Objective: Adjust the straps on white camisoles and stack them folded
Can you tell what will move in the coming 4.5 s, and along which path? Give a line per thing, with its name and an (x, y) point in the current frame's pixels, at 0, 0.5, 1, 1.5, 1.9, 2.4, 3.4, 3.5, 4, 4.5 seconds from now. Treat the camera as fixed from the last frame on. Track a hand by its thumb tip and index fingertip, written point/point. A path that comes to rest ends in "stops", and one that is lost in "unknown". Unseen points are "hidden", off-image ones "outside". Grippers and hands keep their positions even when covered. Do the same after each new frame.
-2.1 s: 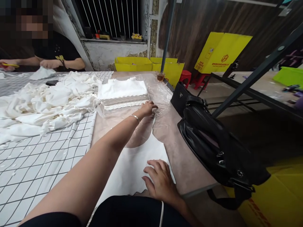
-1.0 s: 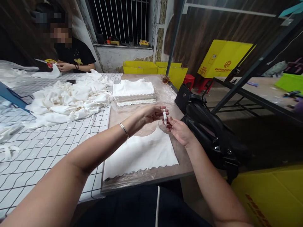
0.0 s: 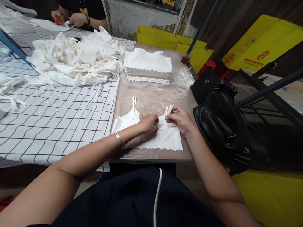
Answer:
white camisole: (151, 136) (151, 137) (151, 137) (151, 137) (150, 137) (151, 138) (153, 131) (154, 131) (157, 132) (154, 109)
left hand: (157, 128)/(157, 125) (159, 125)/(155, 128) (160, 125)/(155, 128) (160, 125)/(156, 127) (159, 125)/(156, 128) (161, 127)/(157, 129) (121, 132)/(114, 131) (124, 132)/(117, 132) (129, 135)/(125, 135) (113, 84)/(116, 75)
right hand: (165, 115)/(171, 112) (157, 119)/(164, 115) (158, 120)/(166, 117) (159, 121)/(168, 117) (160, 122)/(165, 117) (163, 111)/(167, 107) (180, 131)/(182, 134) (181, 129)/(184, 132) (182, 133)/(192, 139) (193, 83)/(197, 83)

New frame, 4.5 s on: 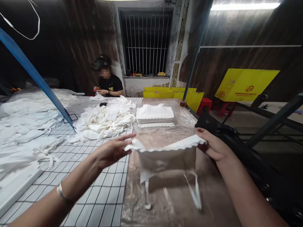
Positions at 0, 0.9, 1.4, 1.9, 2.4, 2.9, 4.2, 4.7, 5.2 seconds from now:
white camisole: (167, 158) (156, 112) stops
left hand: (132, 140)/(134, 132) (141, 115)/(139, 112) (149, 112)/(149, 108) (142, 112)/(138, 114) (143, 113)/(142, 116) stops
right hand: (194, 130)/(198, 129) (171, 113)/(174, 110) (162, 111)/(163, 107) (170, 111)/(173, 112) (168, 113)/(171, 116) (168, 113)/(170, 116) (167, 113)/(168, 115) stops

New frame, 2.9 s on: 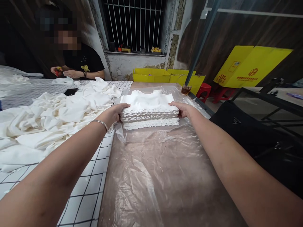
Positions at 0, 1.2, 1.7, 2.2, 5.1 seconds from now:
stack of folded white camisoles: (150, 111) (150, 111) (150, 110) (150, 110) (153, 117)
right hand: (168, 105)/(171, 109) (168, 105)/(169, 108) (167, 103)/(168, 106) (167, 104)/(167, 105) (168, 106)/(174, 102)

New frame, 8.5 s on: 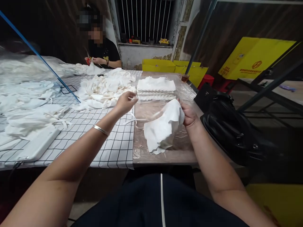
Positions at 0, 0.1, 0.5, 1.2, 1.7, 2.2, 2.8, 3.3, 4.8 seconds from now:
white camisole: (164, 127) (165, 129) (166, 132) (174, 117) (182, 86) (172, 122) (172, 122) (172, 122) (159, 137)
left hand: (137, 100)/(136, 97) (144, 110)/(143, 109) (160, 142)/(158, 143) (144, 123)/(146, 123) (153, 91)/(151, 92) (194, 154)/(196, 157) (149, 138)/(148, 136) unknown
right hand: (174, 98)/(170, 105) (176, 103)/(177, 109) (173, 133)/(174, 125) (203, 101)/(200, 101) (224, 60)/(220, 64) (159, 111)/(153, 108) (166, 153)/(168, 153) (123, 124)/(116, 121) (167, 130)/(170, 131)

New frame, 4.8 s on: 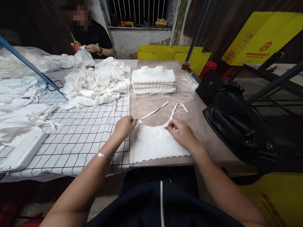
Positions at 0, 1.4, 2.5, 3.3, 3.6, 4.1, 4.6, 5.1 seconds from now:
white camisole: (156, 142) (139, 138) (150, 151) (155, 145) (156, 146) (155, 147) (153, 146) (149, 143)
left hand: (137, 121)/(133, 127) (141, 133)/(153, 138) (145, 113)/(148, 114) (153, 134)/(152, 137) (152, 135)/(152, 136) (151, 135)/(151, 136) (145, 144)/(144, 136) (141, 149)/(138, 139)
right hand: (166, 128)/(170, 129) (134, 99)/(132, 101) (152, 140)/(152, 141) (154, 125)/(157, 124) (155, 130)/(158, 131) (153, 131)/(156, 132) (145, 114)/(146, 111) (141, 109)/(146, 110)

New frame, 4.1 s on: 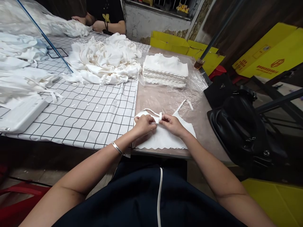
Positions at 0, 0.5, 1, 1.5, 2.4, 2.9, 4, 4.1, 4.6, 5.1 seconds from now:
left hand: (156, 125)/(155, 126) (149, 132)/(148, 125) (143, 136)/(142, 126) (160, 151)/(163, 139) (183, 111)/(193, 120) (189, 114)/(195, 115) (191, 118)/(194, 123) (191, 119)/(194, 124) (189, 117)/(195, 118) (177, 111)/(182, 108)
right hand: (159, 122)/(161, 123) (154, 103)/(155, 100) (149, 97)/(155, 99) (184, 128)/(187, 134) (202, 108)/(198, 101) (221, 126)/(224, 126) (192, 122)/(193, 121) (195, 119)/(197, 120) (199, 120)/(186, 119) (204, 141)/(201, 144)

